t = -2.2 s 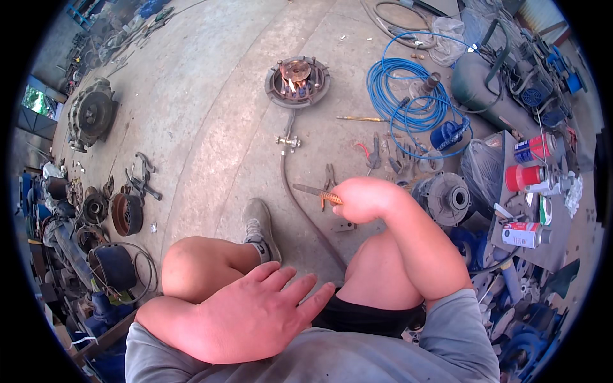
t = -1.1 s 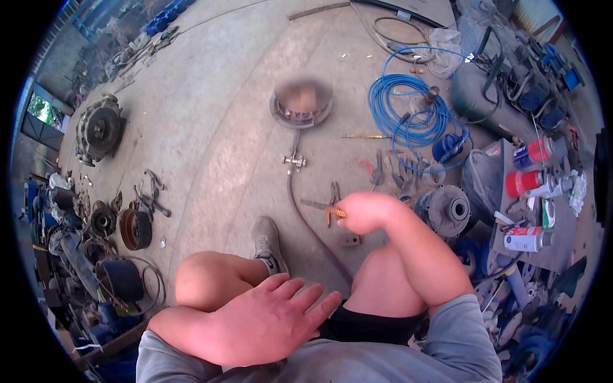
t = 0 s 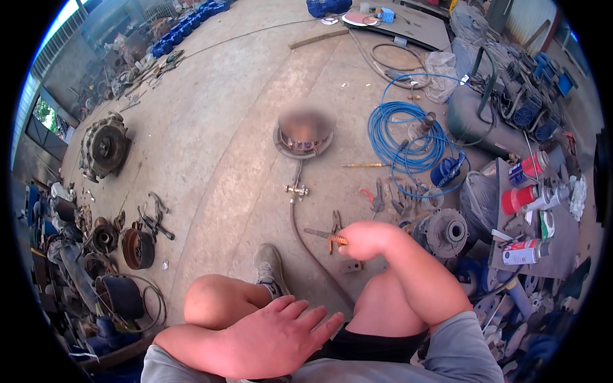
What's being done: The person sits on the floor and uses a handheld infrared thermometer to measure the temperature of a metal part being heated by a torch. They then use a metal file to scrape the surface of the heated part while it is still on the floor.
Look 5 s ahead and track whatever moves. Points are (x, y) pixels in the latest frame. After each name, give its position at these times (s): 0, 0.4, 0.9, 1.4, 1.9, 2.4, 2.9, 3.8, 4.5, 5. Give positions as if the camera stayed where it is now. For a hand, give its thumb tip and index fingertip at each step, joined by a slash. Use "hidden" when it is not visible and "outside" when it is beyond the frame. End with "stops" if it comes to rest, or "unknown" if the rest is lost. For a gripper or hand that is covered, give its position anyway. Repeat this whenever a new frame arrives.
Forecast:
orange-handled combination pliers: (330, 237) (332, 235) (333, 235) (333, 235) (333, 236) (334, 236) (331, 235) (332, 236) (332, 176) (358, 173)
right hand: (343, 251)/(348, 249) (344, 250)/(351, 248) (344, 250)/(350, 248) (345, 250)/(352, 248) (345, 250)/(351, 248) (346, 251)/(352, 249) (345, 250)/(348, 247) (345, 251)/(349, 248) (324, 199)/(323, 198) (345, 182)/(339, 195)

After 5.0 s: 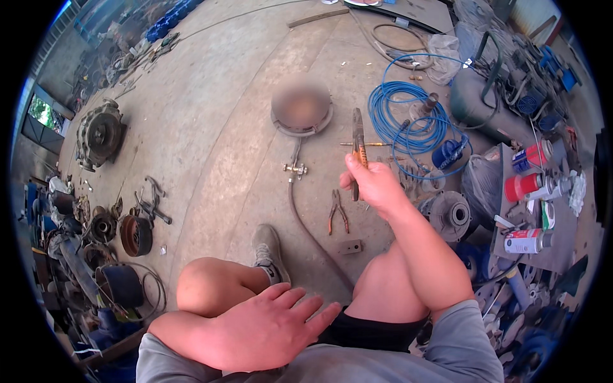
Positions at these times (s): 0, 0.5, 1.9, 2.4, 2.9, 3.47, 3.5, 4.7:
orange-handled combination pliers: (360, 150) (377, 130) (366, 133) (370, 132) (367, 135) (370, 136) (370, 136) (361, 154)
right hand: (347, 160)/(340, 174) (360, 148)/(353, 150) (354, 155)/(346, 152) (358, 150)/(349, 152) (359, 151)/(349, 154) (362, 152)/(350, 157) (361, 152)/(350, 158) (362, 150)/(355, 162)

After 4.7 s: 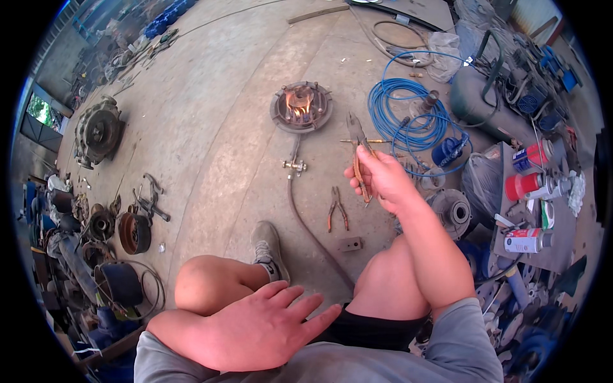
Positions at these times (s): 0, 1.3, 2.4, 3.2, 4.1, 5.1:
orange-handled combination pliers: (361, 151) (376, 133) (373, 143) (375, 143) stops
left hand: (298, 334)/(335, 305) (304, 337)/(341, 307) (306, 334)/(339, 304) (305, 335)/(338, 304) (303, 336)/(339, 304) (309, 329)/(335, 296)
right hand: (362, 146)/(355, 159) (375, 143)/(368, 157) (374, 146)/(363, 163) (371, 150)/(360, 156) stops

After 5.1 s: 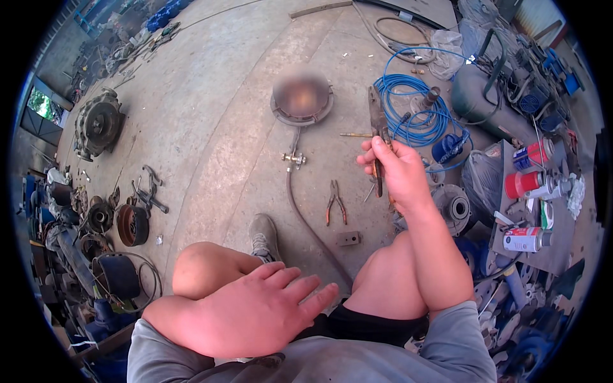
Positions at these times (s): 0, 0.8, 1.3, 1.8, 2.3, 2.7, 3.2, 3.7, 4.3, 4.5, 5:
orange-handled combination pliers: (379, 135) (386, 145) (368, 155) (358, 154) (343, 155) (308, 128) (304, 119) (306, 117) (311, 98) (326, 101) (318, 117)
round metal impeller: (302, 92) (302, 92) (302, 92) (302, 92) (302, 92) (302, 92) (302, 92) (302, 91) (299, 72) (307, 77) (296, 92)
left hand: (305, 321)/(331, 287) (265, 167)/(257, 175) (283, 151)/(283, 161) (286, 156)/(285, 161) (287, 156)/(286, 160) (284, 156)/(283, 163) (251, 168)/(252, 172) (246, 176)/(248, 180) stops
right hand: (375, 138)/(365, 148) (366, 159)/(367, 151) (357, 181)/(360, 167) (349, 178)/(350, 169) (340, 174)/(336, 168) (313, 131)/(303, 131) (308, 122)/(301, 116) (308, 121)/(303, 118) (303, 114)/(305, 113) (323, 114)/(329, 109) (324, 131)/(330, 120)

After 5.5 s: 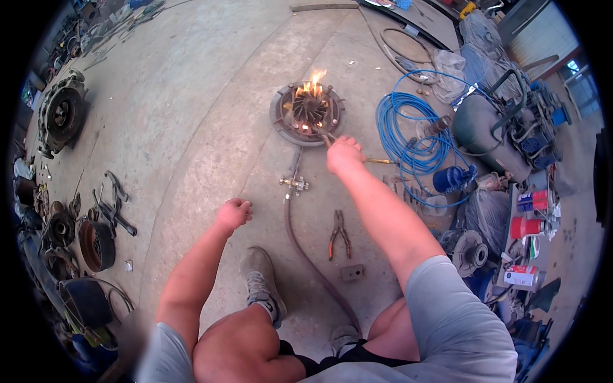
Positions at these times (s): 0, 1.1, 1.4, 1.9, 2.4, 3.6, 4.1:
orange-handled combination pliers: (328, 140) (365, 216) stops
red and black infrared thermometer: hidden (465, 329) (465, 329) (465, 333) (508, 253) (425, 216) (407, 204)
gas burner valve knob: (283, 180) (269, 176) (260, 174) (281, 181) stops
left hand: (249, 202)/(251, 206) (263, 167)/(264, 175) (266, 167)/(268, 173) (277, 174)/(278, 180) stops
right hand: (334, 160)/(346, 139) (478, 249)/(473, 235) (479, 325)/(492, 317) (455, 344)/(470, 332) (503, 285)/(493, 248) (413, 241)/(406, 224) (395, 227)/(390, 215)

